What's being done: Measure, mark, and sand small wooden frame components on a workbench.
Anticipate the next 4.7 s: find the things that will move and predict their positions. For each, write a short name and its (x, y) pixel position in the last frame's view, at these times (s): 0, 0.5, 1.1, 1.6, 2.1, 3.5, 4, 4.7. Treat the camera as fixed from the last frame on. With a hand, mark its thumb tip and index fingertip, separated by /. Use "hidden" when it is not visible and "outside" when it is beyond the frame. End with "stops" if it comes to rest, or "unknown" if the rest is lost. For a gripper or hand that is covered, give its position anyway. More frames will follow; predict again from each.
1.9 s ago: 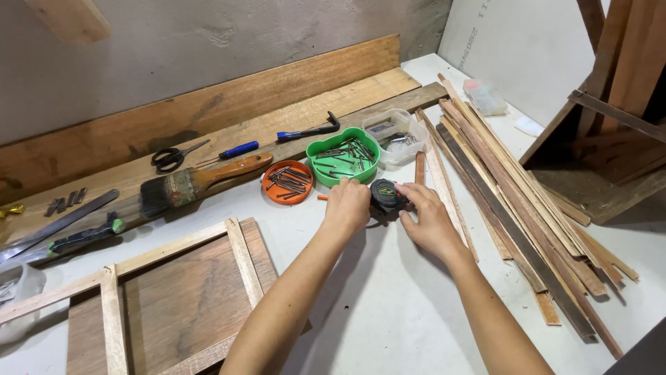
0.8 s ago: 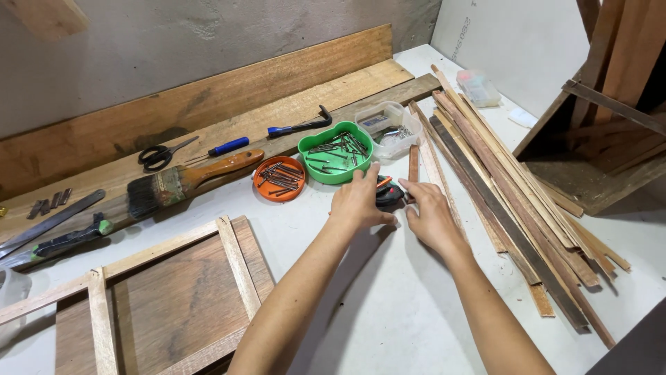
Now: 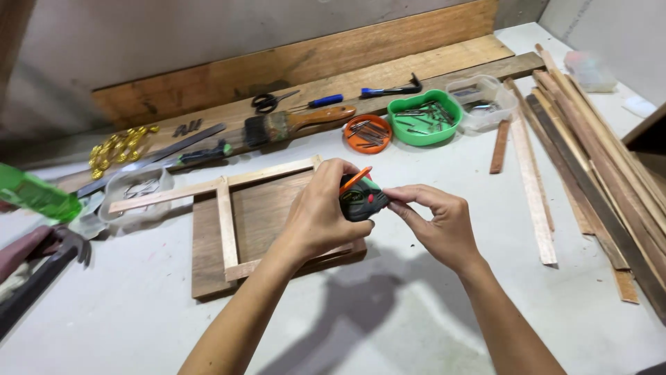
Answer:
black and green tape measure: (361, 199) (276, 271) (267, 277) (267, 273) (258, 274) (287, 245) (308, 239) (294, 249)
orange pencil: (354, 180) (259, 257) (253, 271) (226, 266) (219, 283) (252, 254) (293, 232) (286, 240)
left hand: (365, 223)/(354, 175) (290, 301)/(266, 246) (283, 312)/(268, 254) (252, 294)/(273, 277) (213, 249)/(270, 238) (288, 268)/(290, 229) (318, 258)/(300, 234) (308, 270)/(284, 250)
right hand: (391, 206)/(386, 191) (312, 277)/(302, 259) (301, 264)/(286, 247) (333, 244)/(316, 242) (329, 244)/(316, 238) (323, 241)/(323, 232) (337, 229)/(336, 229) (346, 239)/(345, 237)

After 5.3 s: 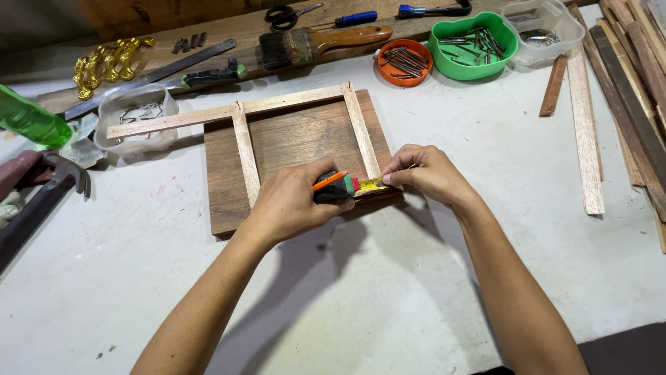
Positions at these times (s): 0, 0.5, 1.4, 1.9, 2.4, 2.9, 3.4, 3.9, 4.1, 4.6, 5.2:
black and green tape measure: (335, 189) (333, 190) (318, 193) (294, 194) (272, 201) (249, 211) (249, 212) (252, 212) (251, 211) (256, 209) (245, 213)
orange pencil: (327, 181) (326, 182) (311, 185) (285, 186) (260, 192) (237, 201) (236, 203) (239, 203) (240, 203) (243, 202) (233, 205)
left hand: (352, 211)/(330, 190) (349, 212)/(330, 190) (332, 217)/(314, 194) (308, 221)/(289, 197) (282, 228)/(266, 200) (257, 236)/(245, 207) (255, 240)/(244, 213) (257, 240)/(245, 212) (255, 241)/(244, 214) (255, 238)/(244, 212) (244, 243)/(236, 217)
right hand: (387, 181)/(386, 177) (385, 184)/(386, 178) (384, 188)/(358, 183) (381, 188)/(360, 183) (381, 188)/(361, 183) (390, 190)/(356, 185) (372, 208)/(352, 199) (338, 229)/(331, 194) (318, 245)/(303, 204) (299, 239)/(308, 200) (286, 249)/(275, 209)

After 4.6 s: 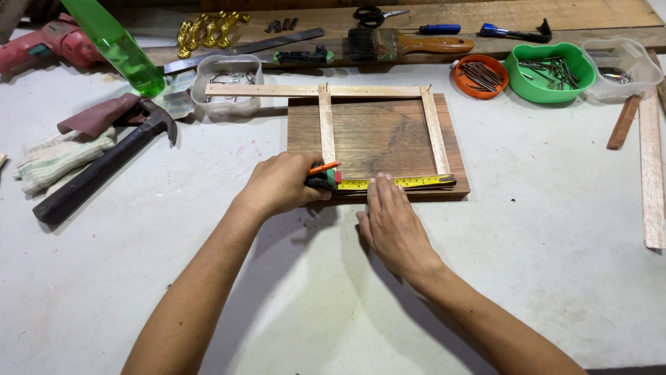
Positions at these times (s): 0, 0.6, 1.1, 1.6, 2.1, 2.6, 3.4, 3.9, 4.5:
black and green tape measure: (323, 179) (313, 181) (299, 188) (299, 189) (297, 183) (303, 187) stops
orange pencil: (322, 168) (311, 169) (295, 176) (293, 177) (282, 163) (293, 151) (312, 117) (302, 146) (302, 149)
left hand: (326, 202)/(319, 178) (315, 205)/(309, 181) (304, 209)/(299, 179) (306, 213)/(300, 183) (314, 200)/(288, 166) (314, 128)/(321, 157) (313, 131)/(319, 112) (313, 157)/(306, 149) (312, 161)/(308, 161)
right hand: (359, 213)/(374, 180) (345, 221)/(343, 182) (338, 224)/(341, 183) (330, 229)/(327, 189) (332, 227)/(330, 190) (329, 229)/(329, 189) stops

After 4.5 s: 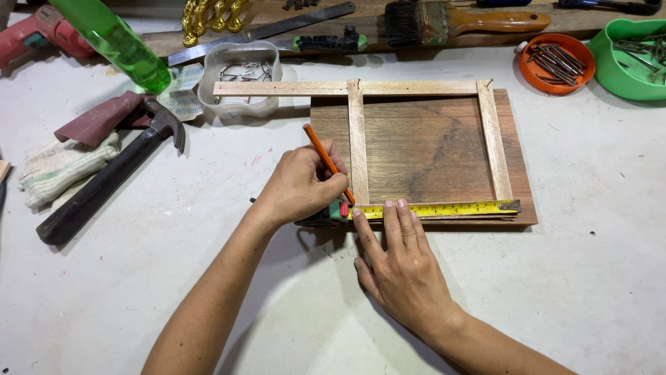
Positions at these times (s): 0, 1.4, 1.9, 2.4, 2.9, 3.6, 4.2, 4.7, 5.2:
black and green tape measure: (327, 213) (327, 213) (327, 213) (327, 212) (332, 214) (347, 219) (384, 225) (439, 225) (524, 219)
orange pencil: (329, 164) (336, 165) (335, 167) (312, 204) (314, 208) (328, 213) (361, 214) (404, 210) (473, 195)
left hand: (340, 179)/(336, 179) (349, 182)/(342, 182) (347, 181)/(340, 180) (350, 241)/(334, 197) (343, 233)/(335, 199) (354, 236)/(350, 206) (389, 236)/(389, 203) (439, 232)/(433, 198) (508, 225)/(500, 184)
right hand: (356, 261)/(359, 210) (359, 259)/(362, 209) (360, 260)/(361, 209) (386, 244)/(364, 207) (391, 229)/(362, 210) (407, 226)/(386, 211) (428, 226)/(417, 202) (469, 226)/(461, 200) (512, 229)/(517, 187)

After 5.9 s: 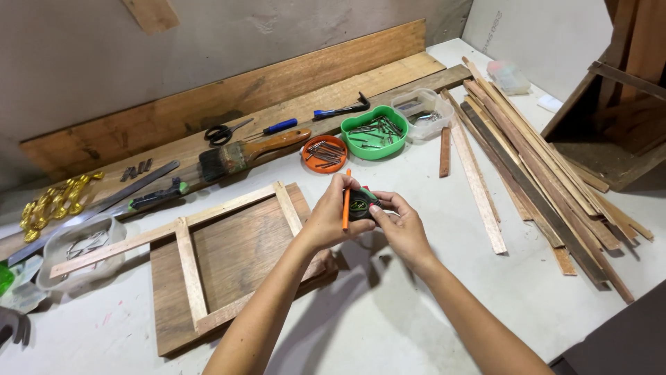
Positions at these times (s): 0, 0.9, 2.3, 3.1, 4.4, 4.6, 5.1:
black and green tape measure: (360, 203) (415, 156) (403, 157) stops
orange pencil: (347, 200) (405, 162) (280, 208) (41, 350) (16, 342) stops
left hand: (372, 225)/(355, 188) (411, 167)/(408, 143) (259, 213)/(259, 212) outside (117, 328)/(114, 313) (174, 329)/(166, 307) (199, 333)/(190, 308)
right hand: (373, 207)/(370, 195) (418, 156)/(421, 147) (271, 220)/(267, 201) (35, 352)/(5, 360) (141, 344)/(122, 312) (192, 336)/(177, 305) (237, 314)/(224, 295)

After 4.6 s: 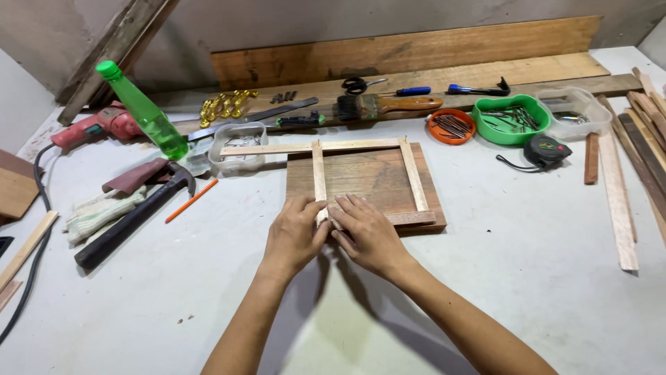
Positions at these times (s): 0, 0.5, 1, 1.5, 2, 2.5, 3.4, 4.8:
left hand: (326, 223)/(323, 205) (336, 236)/(333, 215) (299, 200)/(300, 188) (218, 129)/(224, 124) (224, 125)/(220, 133) (215, 128)/(213, 132) (234, 132)/(236, 132) (239, 140)/(243, 139)
right hand: (335, 234)/(331, 206) (366, 233)/(359, 216) (311, 199)/(305, 181) (244, 128)/(227, 117) (241, 124)/(242, 127) (233, 127)/(229, 128) (244, 127)/(244, 131) (251, 122)/(248, 127)

